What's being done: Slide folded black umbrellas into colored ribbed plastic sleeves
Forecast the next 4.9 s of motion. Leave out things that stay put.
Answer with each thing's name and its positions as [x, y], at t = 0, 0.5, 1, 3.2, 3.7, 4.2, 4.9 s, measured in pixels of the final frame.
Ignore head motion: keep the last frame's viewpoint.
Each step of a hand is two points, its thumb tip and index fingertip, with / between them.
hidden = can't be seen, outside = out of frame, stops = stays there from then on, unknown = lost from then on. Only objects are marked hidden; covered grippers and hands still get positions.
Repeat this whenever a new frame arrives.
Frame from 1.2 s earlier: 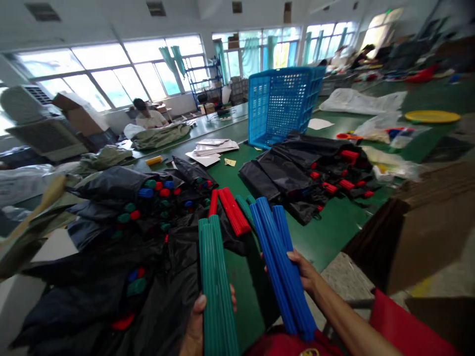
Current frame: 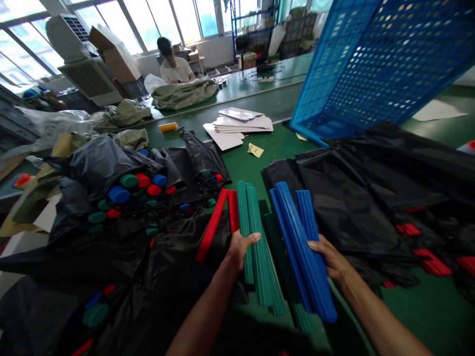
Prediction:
green ribbed stick bundle: [247, 232] [254, 227] [260, 223] [260, 227] stops
green ribbed stick bundle: [265, 249] [272, 244] [277, 239] stops
blue ribbed stick bundle: [298, 249] [292, 239] [300, 243] hidden [289, 329] stops
blue ribbed stick bundle: [316, 252] [305, 240] [289, 241] stops
red ribbed stick bundle: [233, 211] [233, 211] [233, 211] [233, 211] [233, 211] [233, 211] [219, 213]
black fabric drawstring bag: hidden hidden hidden [166, 287] [50, 273] [184, 265] [145, 278]
right hand: [308, 244]/[295, 237] [288, 231]/[285, 223] [296, 237]/[302, 232] unknown

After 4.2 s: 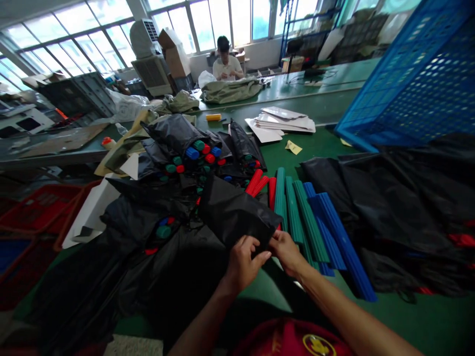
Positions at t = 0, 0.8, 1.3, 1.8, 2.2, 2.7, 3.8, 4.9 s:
red ribbed stick bundle: [260, 186] [251, 191] [268, 198] [279, 163] [312, 185] [294, 180] [255, 163] hidden
black fabric drawstring bag: [234, 213] [211, 209] [228, 210] [244, 180] [251, 33] [238, 121] [236, 130] [231, 134]
left hand: [264, 252]/[258, 248] [197, 227]/[197, 227] [232, 227]/[237, 222] [236, 182]/[243, 179] [264, 52]/[270, 54] [249, 141]/[252, 143] [237, 147]/[236, 146] [234, 149]/[235, 147]
right hand: [259, 236]/[263, 243] [241, 200]/[243, 211] [267, 206]/[268, 210] [279, 171]/[279, 176] [313, 197]/[308, 200] [300, 194]/[292, 192] [257, 170]/[257, 176] [240, 154]/[244, 154]

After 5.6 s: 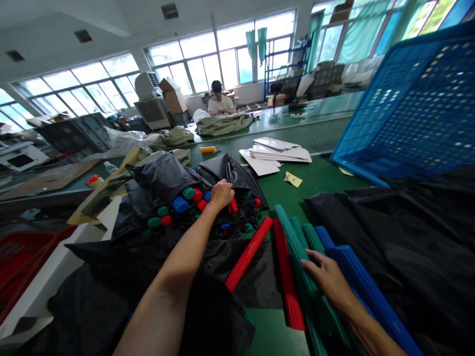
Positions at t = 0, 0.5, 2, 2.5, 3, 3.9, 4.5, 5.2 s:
green ribbed stick bundle: [296, 252] [259, 234] [237, 198] stops
blue ribbed stick bundle: [377, 297] [377, 297] hidden [392, 330] [317, 265] [241, 199] [233, 194] [233, 194]
black fabric drawstring bag: [226, 174] [224, 173] [225, 173] [224, 172] [227, 171] [225, 172] [221, 172] [216, 180]
left hand: [230, 190]/[231, 191] [231, 188]/[234, 183] [227, 188]/[231, 184] [228, 187]/[232, 184] [229, 186]/[233, 185] [232, 186]/[236, 188] [231, 191]/[234, 185] [196, 355]/[178, 332]
right hand: [301, 257]/[300, 249] [268, 249]/[261, 235] unknown

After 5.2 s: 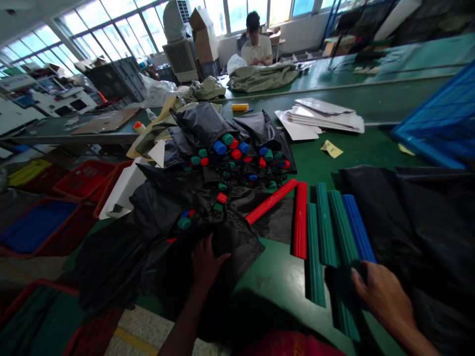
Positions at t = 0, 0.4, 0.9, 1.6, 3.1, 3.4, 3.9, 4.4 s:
black fabric drawstring bag: [226, 252] [226, 252] [249, 267] [219, 251] [237, 217] [254, 200] [290, 182] [286, 228]
left hand: [223, 250]/[212, 235] [215, 241]/[211, 237] [248, 278]/[241, 271] [202, 245]/[198, 240] [204, 234]/[195, 227] [205, 232]/[197, 227] [228, 230]/[226, 223] [296, 275]/[299, 262]
right hand: [354, 271]/[360, 267] [324, 266]/[326, 259] [259, 261]/[266, 255] [234, 225]/[237, 222] [233, 204]/[231, 202] [253, 174]/[261, 176] [311, 212]/[310, 207] [304, 286]/[293, 271]

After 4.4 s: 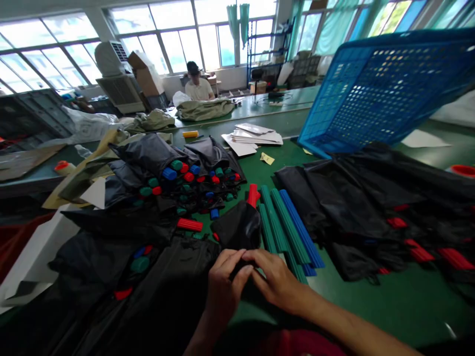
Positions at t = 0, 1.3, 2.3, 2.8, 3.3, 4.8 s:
blue ribbed stick bundle: [301, 228] [301, 228] hidden hidden [268, 196] [213, 164]
black fabric drawstring bag: [237, 229] [244, 237] [250, 220] [226, 96] [200, 147] [203, 152]
left hand: [247, 266]/[249, 254] [224, 249]/[224, 251] [235, 206]/[241, 207] [195, 46]/[198, 51] [205, 147]/[206, 147] [202, 157]/[202, 160]
right hand: [253, 271]/[242, 262] [285, 269]/[280, 274] unknown

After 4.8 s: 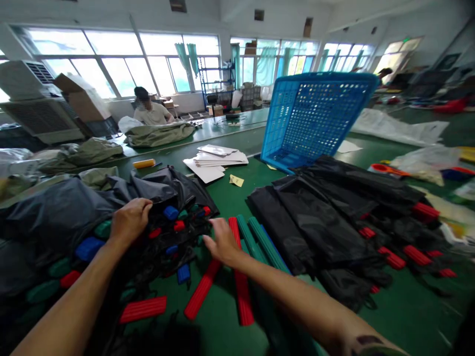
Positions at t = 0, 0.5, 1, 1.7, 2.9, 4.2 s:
green ribbed stick bundle: [269, 247] [279, 264] [248, 254] [165, 220] [163, 216] hidden
red ribbed stick bundle: [240, 272] [240, 272] [240, 272] [240, 272] [236, 257] [162, 214]
left hand: [150, 205]/[153, 206] [150, 206]/[152, 206] [147, 199]/[152, 199] [136, 197]/[142, 198] [145, 201]/[149, 202] [143, 202]/[147, 204]
right hand: [207, 239]/[209, 223] [299, 300]/[298, 290] [272, 292]/[269, 269] [174, 234]/[180, 229] [238, 290]/[240, 265] [152, 206]/[158, 206]

